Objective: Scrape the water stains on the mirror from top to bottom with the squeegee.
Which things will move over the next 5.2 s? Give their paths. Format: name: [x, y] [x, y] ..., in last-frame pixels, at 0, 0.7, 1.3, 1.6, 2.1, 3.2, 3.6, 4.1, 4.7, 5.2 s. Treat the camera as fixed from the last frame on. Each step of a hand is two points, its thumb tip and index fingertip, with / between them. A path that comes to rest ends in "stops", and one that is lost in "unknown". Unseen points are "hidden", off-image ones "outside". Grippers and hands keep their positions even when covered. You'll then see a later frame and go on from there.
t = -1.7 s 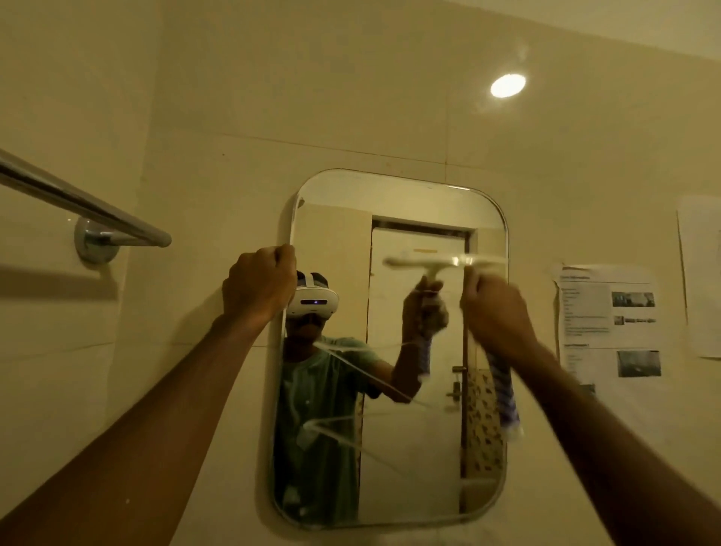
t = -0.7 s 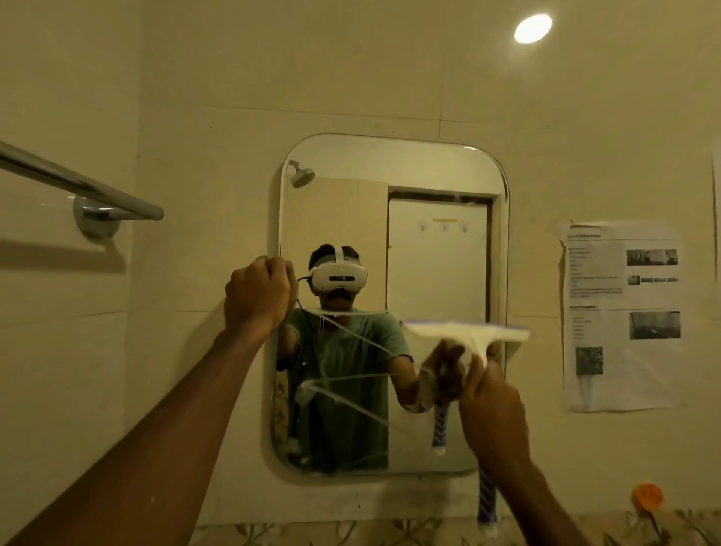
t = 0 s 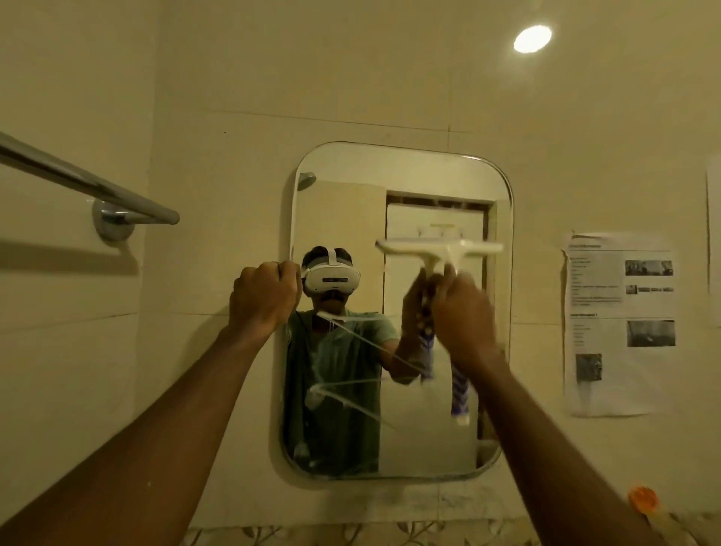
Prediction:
white squeegee with blue striped handle: [455, 304] [453, 314] [389, 334] [383, 350] [355, 390] [467, 350] [491, 450] [512, 534] [440, 515] [393, 485]
left hand: [282, 259]/[289, 289] [281, 260]/[285, 287] [275, 258]/[282, 290] [275, 257]/[282, 287] [263, 250]/[289, 282] [287, 267]/[282, 287] [286, 286]/[280, 314] [285, 301]/[286, 337] [281, 299]/[287, 337] [272, 298]/[285, 338]
right hand: [443, 265]/[434, 288] [445, 277]/[434, 298] [377, 292]/[373, 316] [373, 299]/[360, 329] [337, 355]/[335, 370] [464, 305]/[450, 335] [481, 394]/[467, 425] [497, 465]/[488, 506] [428, 454]/[415, 487] [386, 429]/[372, 460]

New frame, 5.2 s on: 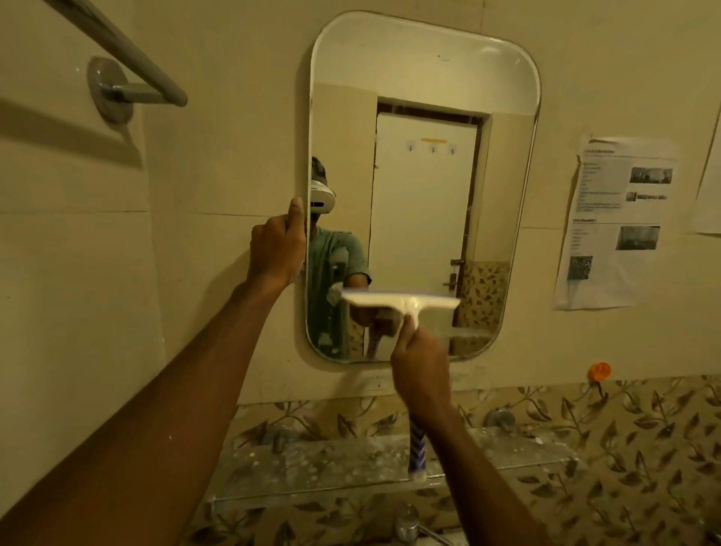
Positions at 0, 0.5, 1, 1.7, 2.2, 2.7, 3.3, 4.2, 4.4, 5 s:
white squeegee with blue striped handle: [413, 360] [397, 306] [396, 292] [406, 245] [398, 183] [386, 287] [416, 170] [440, 246] [491, 129] [437, 316]
left hand: [295, 196]/[308, 238] [282, 185]/[306, 231] [289, 188]/[301, 229] [289, 185]/[302, 228] [287, 180]/[302, 223] [285, 191]/[305, 229] [285, 192]/[304, 230] [283, 193]/[299, 228] [283, 194]/[297, 229] [288, 198]/[300, 233]
right hand: [407, 317]/[393, 343] [383, 263]/[374, 287] [387, 247]/[377, 271] [390, 193]/[380, 225] [389, 118]/[374, 161] [365, 241]/[357, 267] [404, 109]/[393, 152] [427, 190]/[414, 227] [494, 52]/[472, 104] [432, 260]/[414, 292]

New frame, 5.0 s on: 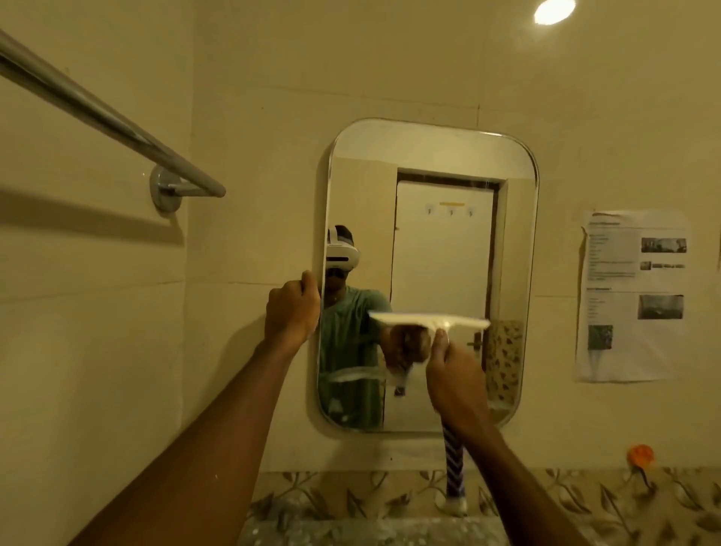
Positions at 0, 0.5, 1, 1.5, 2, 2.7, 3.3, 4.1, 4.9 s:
white squeegee with blue striped handle: [446, 386] [402, 433] [397, 448] [394, 456] [384, 453] [411, 431] [461, 424] [500, 477] [437, 481]
left hand: [305, 269]/[315, 299] [304, 273]/[317, 303] [306, 283]/[315, 309] [304, 291]/[314, 321] [302, 310]/[315, 336] [304, 314]/[316, 344] [298, 332]/[312, 359] [295, 334]/[306, 351] [298, 339]/[318, 359]
right hand: [439, 329]/[422, 360] [389, 388]/[379, 411] [389, 405]/[377, 425] [390, 411]/[375, 440] [376, 407]/[366, 431] [403, 385]/[389, 416] [457, 380]/[443, 409] [491, 430]/[479, 461] [408, 448]/[403, 475]

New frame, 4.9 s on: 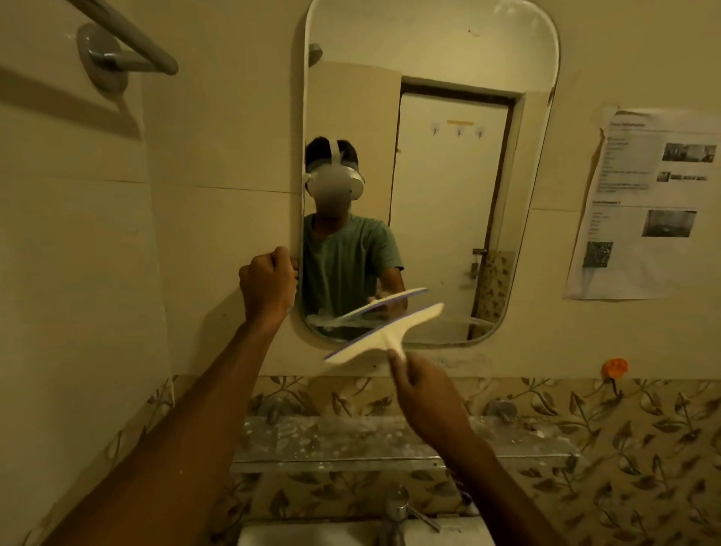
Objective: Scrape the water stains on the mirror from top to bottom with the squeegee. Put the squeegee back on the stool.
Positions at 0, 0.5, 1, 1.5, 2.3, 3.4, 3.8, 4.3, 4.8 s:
white squeegee with blue striped handle: [415, 383] [363, 352] [426, 351] [472, 359] [555, 390] outside outside outside outside
left hand: [278, 249]/[300, 270] [279, 255]/[301, 270] [278, 254]/[301, 271] [277, 256]/[300, 273] [360, 305]/[331, 291] [661, 534]/[620, 486] outside outside outside
right hand: [389, 354]/[383, 377] [313, 339]/[344, 362] [394, 336]/[410, 357] [447, 340]/[460, 365] [521, 360]/[531, 388] outside outside outside outside

